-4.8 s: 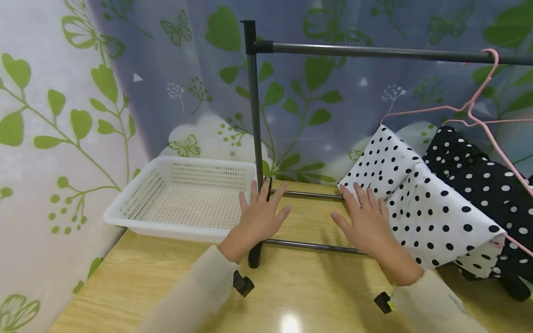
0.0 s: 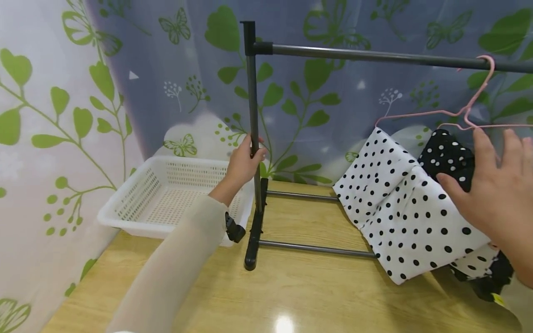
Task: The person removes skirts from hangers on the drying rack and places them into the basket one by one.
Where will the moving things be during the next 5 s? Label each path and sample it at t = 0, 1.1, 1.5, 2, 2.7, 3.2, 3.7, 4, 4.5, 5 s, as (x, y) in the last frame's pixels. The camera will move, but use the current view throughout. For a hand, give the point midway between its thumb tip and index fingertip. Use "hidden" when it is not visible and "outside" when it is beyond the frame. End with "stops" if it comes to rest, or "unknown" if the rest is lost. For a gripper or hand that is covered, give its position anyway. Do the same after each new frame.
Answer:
white skirt with black polka dots: (406, 208) (406, 208) (410, 203) (402, 198) stops
right hand: (456, 154) (477, 157) (479, 163) (473, 177) (470, 180) (458, 190) (451, 193) stops

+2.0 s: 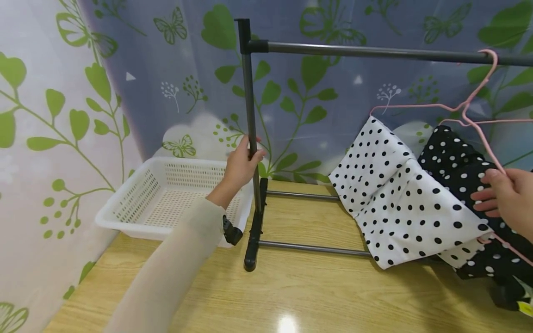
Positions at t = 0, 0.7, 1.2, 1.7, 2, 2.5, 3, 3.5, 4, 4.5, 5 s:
pink wire hanger: (464, 105) (462, 107) (461, 105) (462, 105) (461, 105) (460, 105) (459, 104) (460, 97) (459, 88) (455, 88) (451, 88)
white skirt with black polka dots: (401, 196) (398, 196) (397, 194) (398, 194) (397, 194) (395, 193) (395, 194) (393, 186) (390, 182) (371, 167) (356, 160)
left hand: (264, 147) (263, 145) (263, 144) (263, 144) (263, 144) (263, 144) (263, 144) (263, 145) (263, 145) (279, 142) (295, 138)
right hand: (475, 174) (472, 177) (460, 187) (453, 190) (453, 193) (455, 194) (456, 191) (453, 188) (449, 186) (452, 187) (455, 189)

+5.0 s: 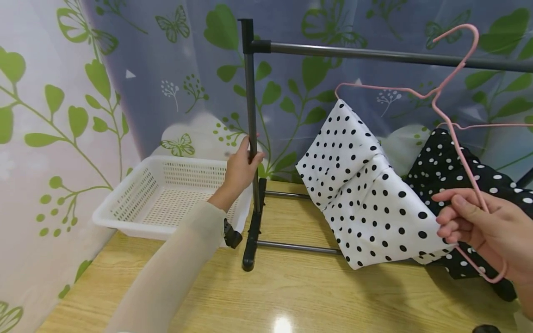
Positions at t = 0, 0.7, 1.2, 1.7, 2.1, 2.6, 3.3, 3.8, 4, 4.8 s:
pink wire hanger: (436, 93) (420, 101) (421, 102) (418, 104) (409, 102) (403, 103) (399, 103) (394, 102) (394, 100) (390, 97)
white skirt with black polka dots: (366, 190) (360, 196) (357, 195) (355, 194) (348, 193) (342, 195) (338, 196) (334, 196) (333, 195) (327, 202)
left hand: (263, 144) (263, 145) (265, 144) (265, 145) (264, 146) (265, 146) (265, 147) (265, 147) (264, 147) (263, 162)
right hand: (435, 198) (424, 207) (422, 210) (415, 212) (405, 210) (399, 212) (394, 214) stops

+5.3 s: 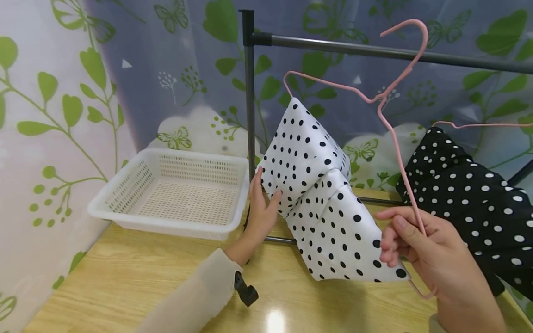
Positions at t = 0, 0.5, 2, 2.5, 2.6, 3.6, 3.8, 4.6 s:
pink wire hanger: (381, 97) (369, 102) (384, 101) (386, 101) (386, 102) (379, 106) (379, 105) (395, 100)
white skirt with black polka dots: (321, 197) (318, 203) (335, 215) (337, 214) (337, 215) (335, 216) (335, 215) (337, 211)
left hand: (270, 178) (272, 193) (285, 209) (287, 212) (287, 212) (286, 218) (287, 217) (283, 212)

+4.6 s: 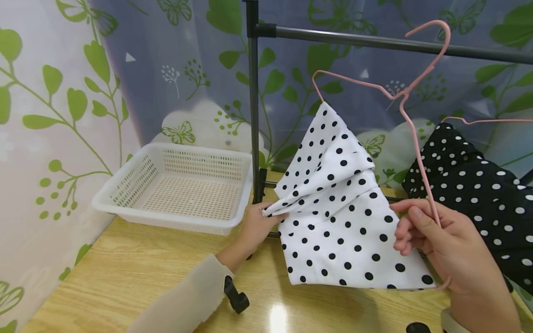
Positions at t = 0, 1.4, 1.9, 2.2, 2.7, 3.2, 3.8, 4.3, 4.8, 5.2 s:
pink wire hanger: (404, 93) (416, 103) (414, 106) (412, 109) (411, 114) (417, 111) (408, 111) (412, 111) stops
white skirt with black polka dots: (341, 208) (332, 204) (330, 205) (331, 207) (325, 205) (329, 203) (323, 206) (334, 216) (336, 219) (337, 220)
left hand: (286, 208) (270, 191) (269, 186) (269, 188) (269, 186) (271, 191) (266, 189) (275, 199) (279, 204) (281, 208)
right hand: (393, 208) (400, 212) (401, 214) (401, 215) (403, 219) (407, 217) (403, 215) (401, 214) unknown

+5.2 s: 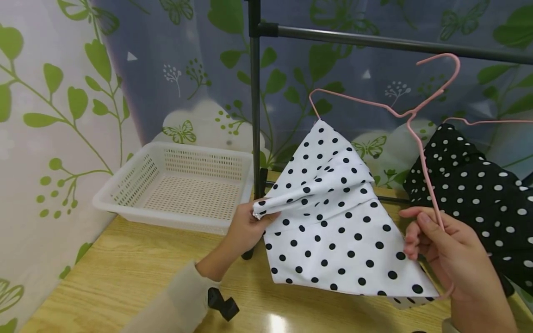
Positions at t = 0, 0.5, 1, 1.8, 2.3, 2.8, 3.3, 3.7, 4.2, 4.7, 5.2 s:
pink wire hanger: (412, 113) (414, 114) (415, 114) (417, 115) (420, 114) (425, 113) (426, 117) (422, 119) (416, 121) (411, 121) (416, 121)
white skirt with black polka dots: (336, 220) (336, 222) (331, 219) (321, 210) (328, 216) (333, 216) (323, 218) (317, 216) (320, 221) (328, 223) (327, 224)
left hand: (280, 207) (277, 206) (272, 201) (262, 193) (268, 206) (275, 209) (262, 200) (251, 194) (254, 203) (273, 225) (269, 219)

